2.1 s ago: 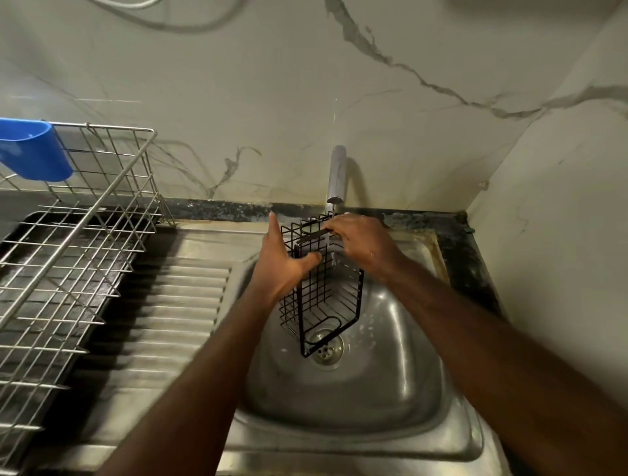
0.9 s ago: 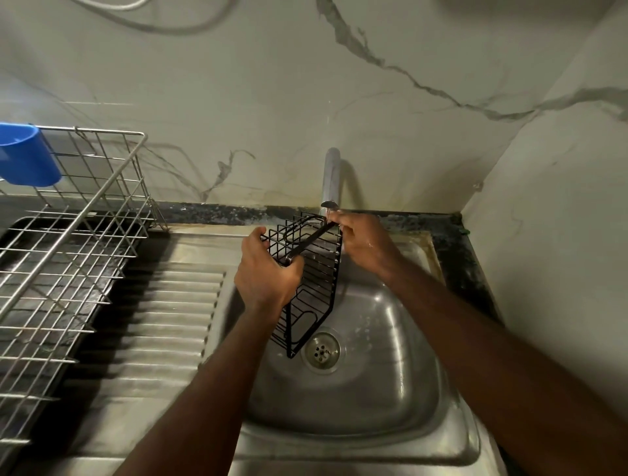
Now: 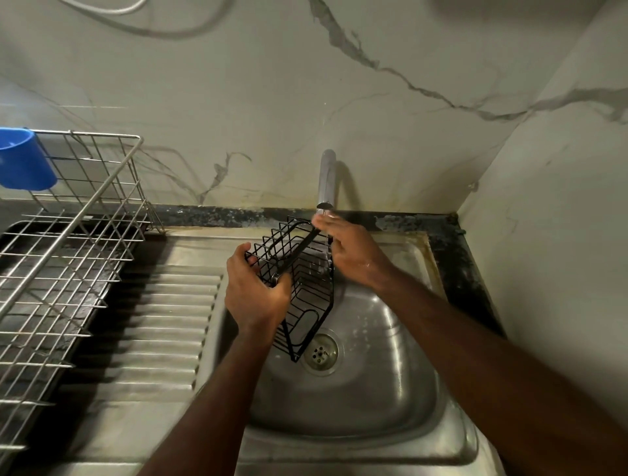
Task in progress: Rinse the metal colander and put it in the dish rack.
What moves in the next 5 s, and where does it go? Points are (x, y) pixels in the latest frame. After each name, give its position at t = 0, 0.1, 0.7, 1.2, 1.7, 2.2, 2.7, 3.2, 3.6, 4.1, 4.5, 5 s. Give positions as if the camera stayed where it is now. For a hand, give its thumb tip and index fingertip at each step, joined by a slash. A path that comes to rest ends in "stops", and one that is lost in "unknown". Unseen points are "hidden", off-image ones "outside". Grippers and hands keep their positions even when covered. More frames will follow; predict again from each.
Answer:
black wire basket colander: (295, 285) (296, 283) (298, 284) (314, 284) (320, 279) (329, 272) (324, 270) (325, 273) (327, 273) (316, 273) (305, 280) (296, 281)
left hand: (286, 272)/(249, 245) (282, 271)/(248, 245) (277, 284)/(247, 256) (295, 293)/(257, 264) (306, 250)/(295, 228) (300, 259)/(279, 223) (295, 266)/(274, 223) (298, 260)/(281, 225) (298, 252)/(291, 224) (276, 254)/(265, 225) (260, 264)/(250, 237) (238, 279)/(236, 250)
right hand: (336, 240)/(315, 215) (330, 243)/(306, 218) (322, 230)/(317, 213) (326, 233)/(323, 237) (314, 236)/(306, 232) (336, 245)/(309, 218) (329, 251)/(299, 222) (333, 220)/(318, 216) (330, 237)/(305, 224) (330, 234)/(312, 215) (324, 238)/(305, 221) (366, 238)/(356, 213)

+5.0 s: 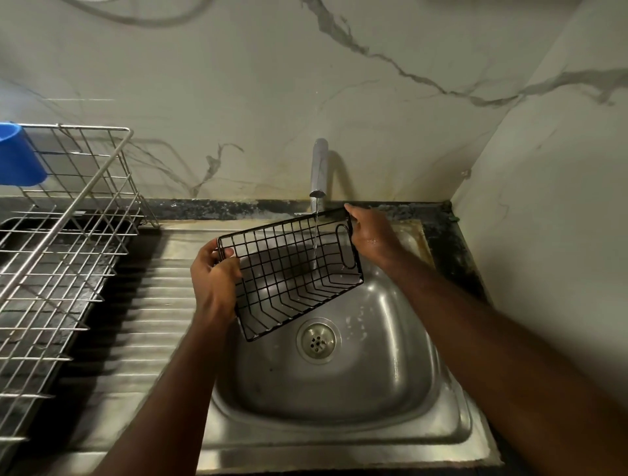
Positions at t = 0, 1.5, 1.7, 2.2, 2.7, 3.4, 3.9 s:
black wire basket colander: (291, 271) (265, 291) (265, 290) (286, 290) (301, 288) (293, 284) (309, 278)
left hand: (233, 269)/(230, 241) (181, 237)/(186, 264) (179, 234)/(186, 260) (190, 237)/(212, 269) (204, 241)/(233, 267) (192, 245)/(222, 275) (213, 241)/(245, 271)
right hand: (359, 227)/(350, 202) (328, 249)/(318, 242) (330, 246)/(319, 239) (348, 241)/(341, 245) (362, 233)/(355, 234) (353, 222)/(345, 220) (368, 218)/(360, 217)

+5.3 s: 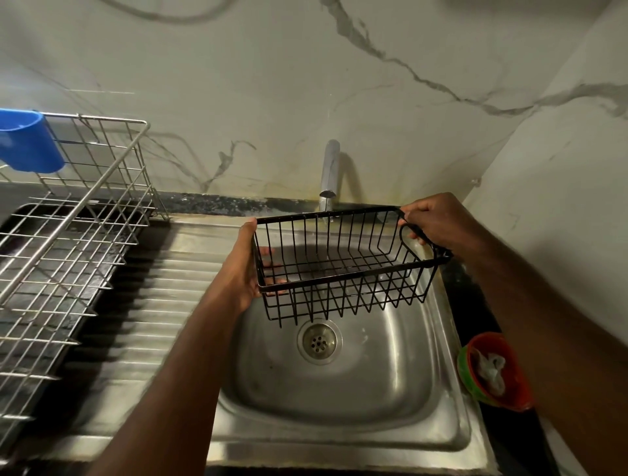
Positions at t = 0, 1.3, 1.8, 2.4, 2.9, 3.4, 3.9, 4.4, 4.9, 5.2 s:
black wire basket colander: (348, 263) (388, 261) (404, 262) (402, 275) (399, 266) (400, 259) (408, 261) (402, 262) (388, 268) (382, 276)
left hand: (256, 221)/(284, 252) (295, 214)/(322, 244) (313, 216)/(337, 245) (322, 215)/(341, 247) (321, 225)/(339, 232) (315, 236)/(335, 237) (311, 240)/(332, 238) (310, 216)/(338, 227) (295, 214)/(326, 226) (287, 228)/(317, 236)
right hand: (408, 215)/(402, 214) (459, 217)/(450, 215) (479, 225)/(470, 222) (480, 234)/(477, 235) (486, 235)/(479, 237) (492, 239)/(491, 250) (505, 254)/(502, 269) (496, 276)/(488, 282) (479, 283)/(474, 283) (480, 283)/(470, 287)

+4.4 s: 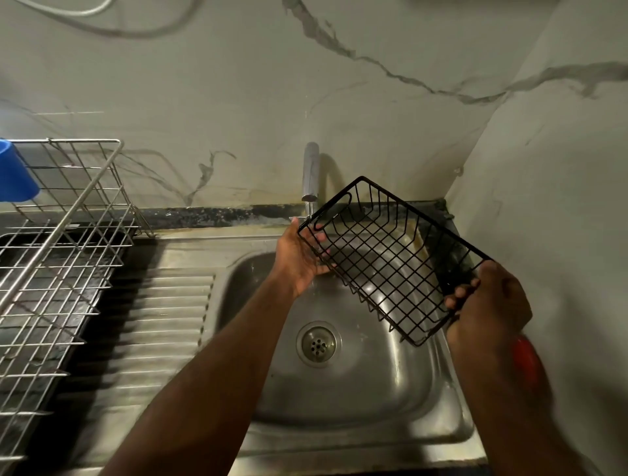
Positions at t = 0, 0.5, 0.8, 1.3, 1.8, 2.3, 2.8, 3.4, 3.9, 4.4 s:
black wire basket colander: (391, 259) (378, 267) (373, 275) (377, 279) (367, 279) (372, 284) (363, 281) (348, 291) (340, 279) (341, 291)
left hand: (296, 221)/(326, 230) (280, 221)/(313, 229) (274, 236)/(305, 240) (273, 239)/(303, 244) (262, 239)/(292, 243) (270, 232)/(299, 242) (278, 209)/(307, 227) (282, 203)/(300, 224) (273, 197)/(291, 217) (282, 213)/(294, 221)
right hand: (484, 265)/(476, 272) (468, 274)/(462, 274) (469, 274)/(459, 279) (472, 273)/(465, 285) (459, 273)/(455, 279) (476, 291)/(466, 300) (402, 268)/(394, 266) (385, 284)/(373, 274) (376, 273)/(368, 264) (376, 297)/(378, 274)

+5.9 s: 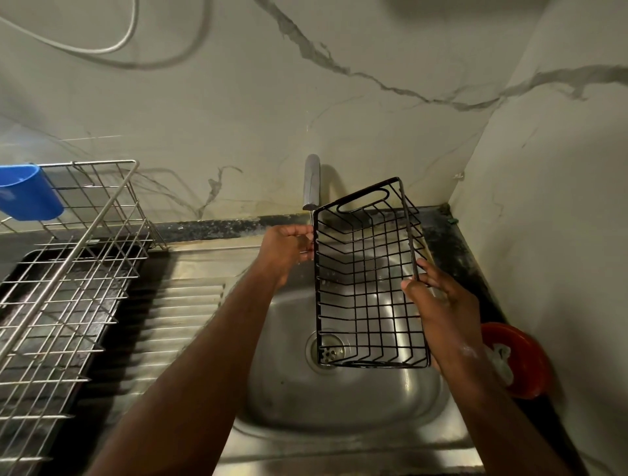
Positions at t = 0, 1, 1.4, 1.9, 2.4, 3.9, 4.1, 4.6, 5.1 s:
black wire basket colander: (369, 277) (362, 264) (357, 260) (362, 250) (351, 260) (359, 270) (354, 268) (346, 266) (353, 263)
left hand: (307, 242)/(313, 234) (307, 241)/(313, 236) (305, 250)/(311, 247) (325, 299)/(327, 300) (306, 318)/(312, 297) (274, 269)/(296, 275) (271, 270)/(293, 275) (265, 266)/(286, 272) (267, 259)/(296, 267)
right hand: (403, 281)/(416, 257) (387, 271)/(407, 254) (379, 268)/(403, 251) (378, 262)/(405, 249) (364, 280)/(403, 263) (428, 237)/(427, 234) (423, 235)/(421, 232) (413, 229)/(412, 232) (422, 229)/(424, 231)

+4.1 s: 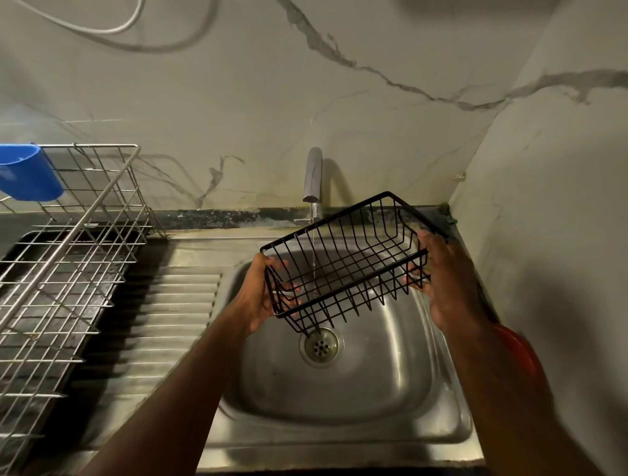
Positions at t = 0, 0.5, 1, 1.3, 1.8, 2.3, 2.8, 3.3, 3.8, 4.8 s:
black wire basket colander: (351, 262) (343, 259) (350, 257) (355, 255) (367, 251) (375, 251) (368, 255) (368, 254) (379, 249) (399, 250)
left hand: (268, 260)/(290, 267) (262, 257)/(283, 263) (265, 249)/(293, 259) (264, 244)/(297, 257) (276, 238)/(303, 249) (285, 235)/(308, 247) (277, 240)/(304, 254) (277, 239)/(304, 253) (289, 229)/(312, 243) (305, 228)/(328, 241)
right hand: (421, 231)/(419, 229) (412, 225)/(410, 228) (420, 225)/(423, 228) (424, 223)/(428, 230) (442, 226)/(437, 230) (450, 229)/(441, 230) (446, 233)/(441, 232) (447, 231)/(441, 232) (460, 232)/(450, 233) (485, 244)/(476, 238)

